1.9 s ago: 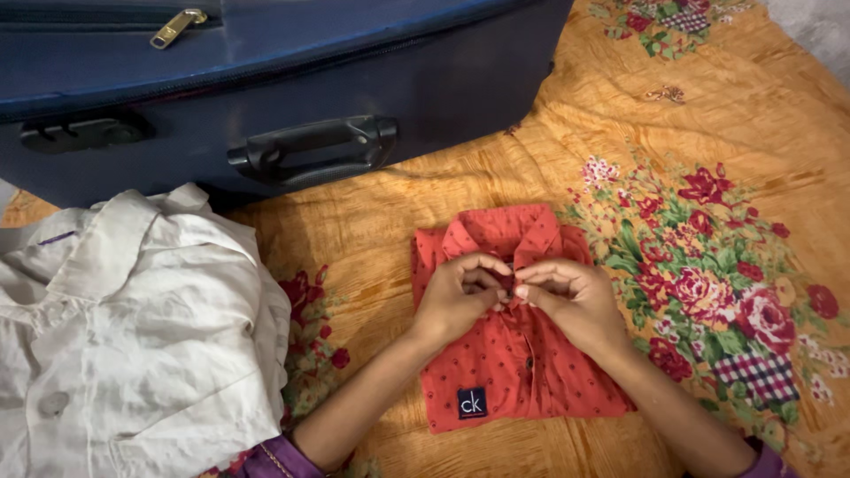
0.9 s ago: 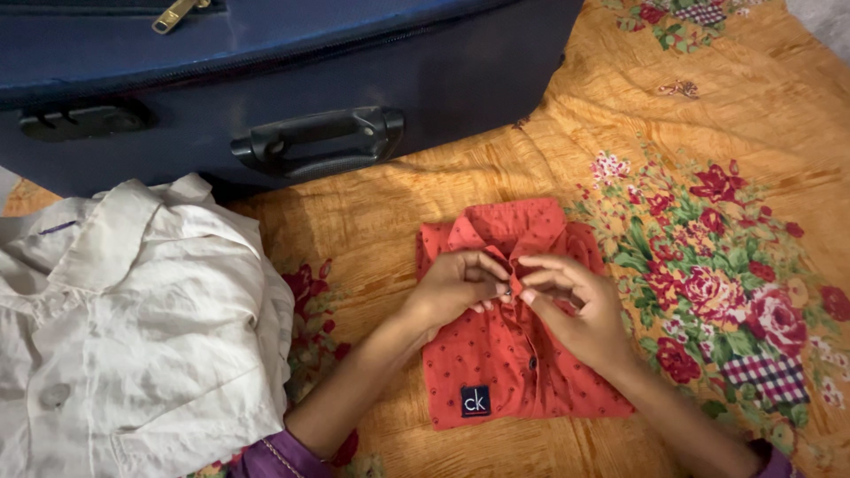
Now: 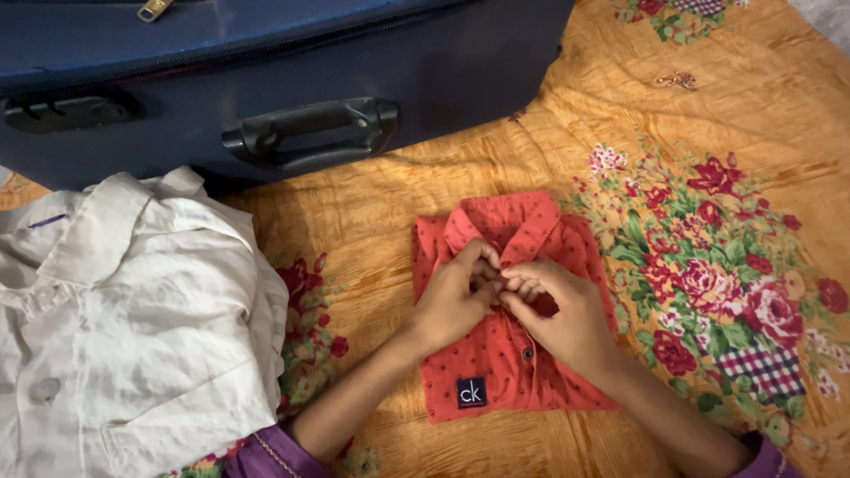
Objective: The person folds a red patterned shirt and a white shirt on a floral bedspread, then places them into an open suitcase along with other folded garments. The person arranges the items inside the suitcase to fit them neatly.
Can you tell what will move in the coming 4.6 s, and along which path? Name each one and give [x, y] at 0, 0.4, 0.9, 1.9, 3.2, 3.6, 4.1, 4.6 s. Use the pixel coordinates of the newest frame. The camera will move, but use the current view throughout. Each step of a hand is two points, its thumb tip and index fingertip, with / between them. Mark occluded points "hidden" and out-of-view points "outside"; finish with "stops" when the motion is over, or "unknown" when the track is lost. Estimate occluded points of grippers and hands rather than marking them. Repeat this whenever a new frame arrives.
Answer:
left hand: [492, 286]/[498, 267] [495, 281]/[498, 257] [497, 272]/[486, 244] [516, 379]/[515, 363] [518, 356]/[518, 359] [521, 353]/[522, 350] [512, 347]/[518, 343] [513, 342]/[519, 331]
right hand: [505, 297]/[511, 272] [510, 295]/[513, 267] [529, 288]/[530, 279] [540, 361]/[550, 371] [547, 358]/[559, 367] [541, 352]/[538, 359] [539, 360]/[530, 350] [526, 355]/[531, 341]

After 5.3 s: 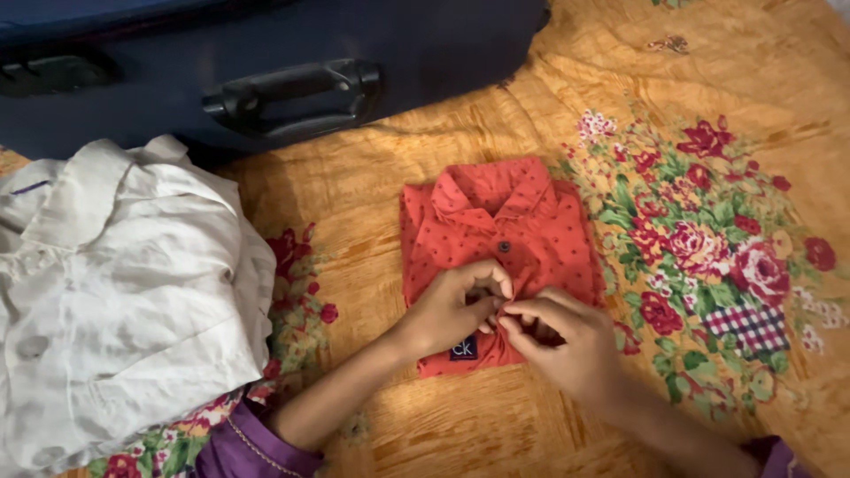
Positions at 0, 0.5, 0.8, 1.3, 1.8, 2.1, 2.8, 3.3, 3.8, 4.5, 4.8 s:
red patterned shirt: [502, 270] [500, 271] [501, 270] [499, 270] [500, 272] [501, 274] [501, 276] [491, 268] [501, 276] [500, 297] [499, 294]
left hand: [496, 303]/[509, 297] [506, 311]/[514, 286] [503, 307]/[516, 283] [506, 309]/[516, 284] [504, 311]/[516, 285] [507, 309]/[515, 283] [416, 222]/[410, 228] [509, 295]/[485, 233] [518, 328]/[481, 255] [432, 306]/[395, 247] [417, 307]/[402, 253]
right hand: [508, 321]/[514, 308] [508, 322]/[512, 303] [508, 320]/[511, 302] [519, 321]/[514, 309] [525, 322]/[516, 310] [527, 320]/[517, 310] [542, 278]/[554, 222] [532, 304]/[543, 238] [524, 313]/[535, 249] [535, 327]/[577, 254] [536, 320]/[583, 251]

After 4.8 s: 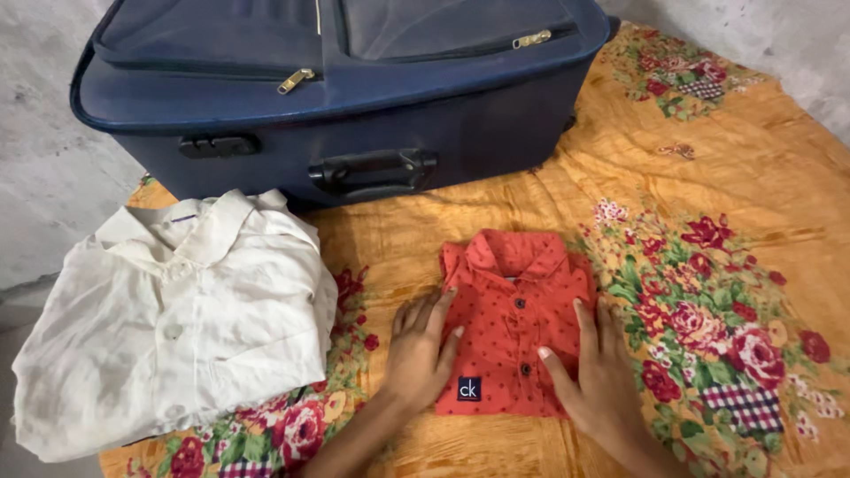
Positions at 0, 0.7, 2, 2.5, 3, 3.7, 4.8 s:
red patterned shirt: [517, 327] [512, 331] [503, 322] [502, 313] [501, 316] [499, 319] [495, 321]
left hand: [454, 330]/[446, 289] [446, 315]/[442, 283] [439, 303]/[426, 278] [443, 302]/[426, 261] [492, 352]/[478, 300] [449, 315]/[426, 258] [500, 372]/[471, 310]
right hand: [545, 352]/[584, 302] [566, 326]/[596, 307] [547, 314]/[556, 293] [563, 304]/[591, 270] [513, 332]/[525, 285] [549, 317]/[571, 270] [506, 349]/[512, 302]

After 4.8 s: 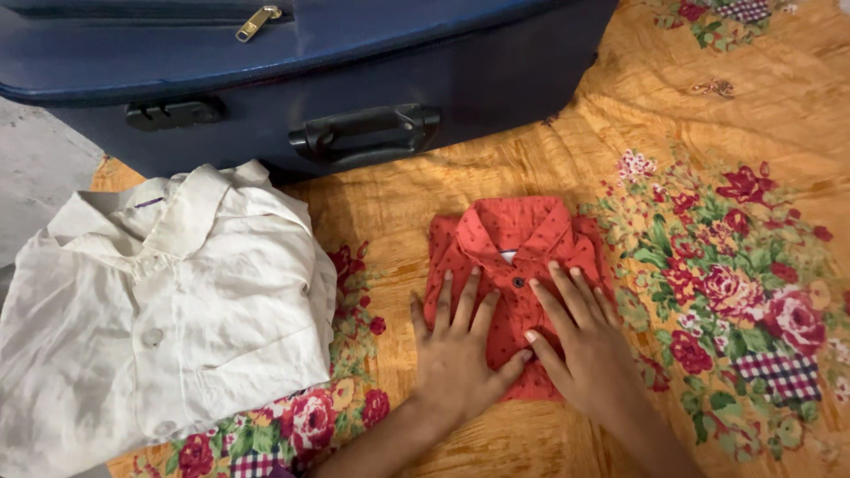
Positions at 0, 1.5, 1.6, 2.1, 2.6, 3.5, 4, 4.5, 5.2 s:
red patterned shirt: [519, 303] [523, 309] [525, 309] [526, 305] [528, 306] [528, 308] [525, 315] [530, 316] [532, 319]
left hand: [525, 358]/[491, 290] [443, 258]/[443, 252] [445, 253]/[450, 251] [457, 245]/[455, 241] [448, 247]/[446, 241] [457, 263]/[447, 265] [448, 328]/[425, 334] [447, 342]/[442, 334] [465, 352]/[451, 328]
right hand: [533, 334]/[539, 280] [585, 264]/[592, 246] [591, 254]/[593, 246] [596, 247]/[601, 227] [608, 245]/[614, 223] [605, 282]/[609, 253] [605, 348]/[611, 338] [621, 354]/[616, 348] [619, 355]/[628, 334]

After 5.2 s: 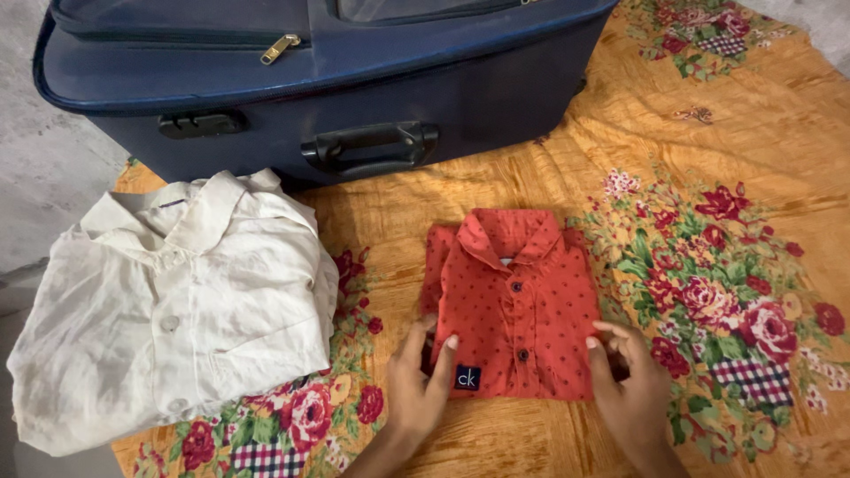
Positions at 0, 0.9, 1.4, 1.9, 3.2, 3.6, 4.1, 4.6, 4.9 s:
left hand: [451, 333]/[439, 312] [442, 336]/[428, 320] [437, 333]/[423, 355] [459, 351]/[424, 354] [451, 256]/[451, 258] [451, 260]/[447, 244] [509, 272]/[493, 236] [506, 294]/[492, 263] [514, 304]/[494, 253]
right hand: [593, 343]/[600, 325] [588, 343]/[595, 326] [587, 344]/[595, 326] [587, 343]/[597, 327] [580, 248]/[584, 242] [574, 253]/[577, 235] [534, 277]/[550, 237] [537, 278]/[537, 259] [520, 294]/[534, 255]

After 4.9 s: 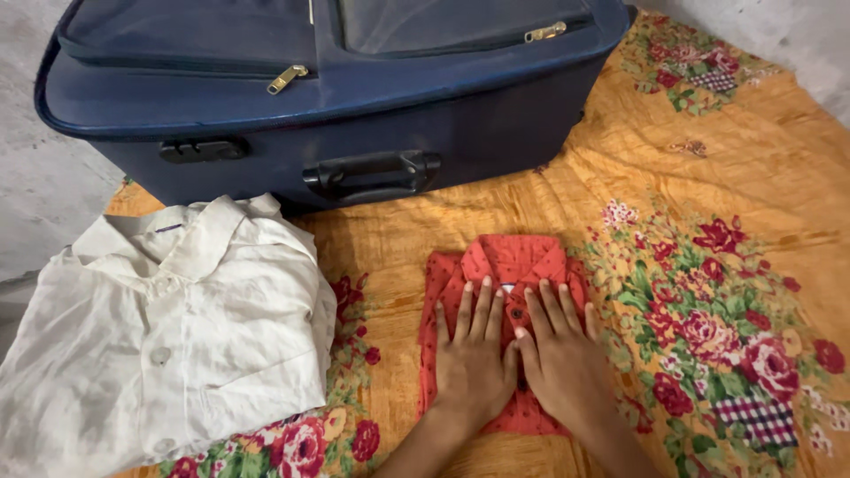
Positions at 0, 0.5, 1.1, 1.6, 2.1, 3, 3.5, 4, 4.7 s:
left hand: [517, 341]/[497, 289] [462, 300]/[449, 274] [450, 289]/[439, 280] [441, 287]/[440, 285] [442, 290]/[437, 282] [524, 380]/[504, 325] [469, 339]/[429, 292] [524, 382]/[502, 326] [522, 387]/[505, 325]
right hand: [523, 331]/[536, 290] [543, 317]/[547, 299] [581, 299]/[596, 276] [587, 294]/[592, 280] [577, 297]/[588, 282] [541, 377]/[572, 330] [565, 364]/[607, 323] [531, 395]/[549, 340] [535, 375]/[533, 329]

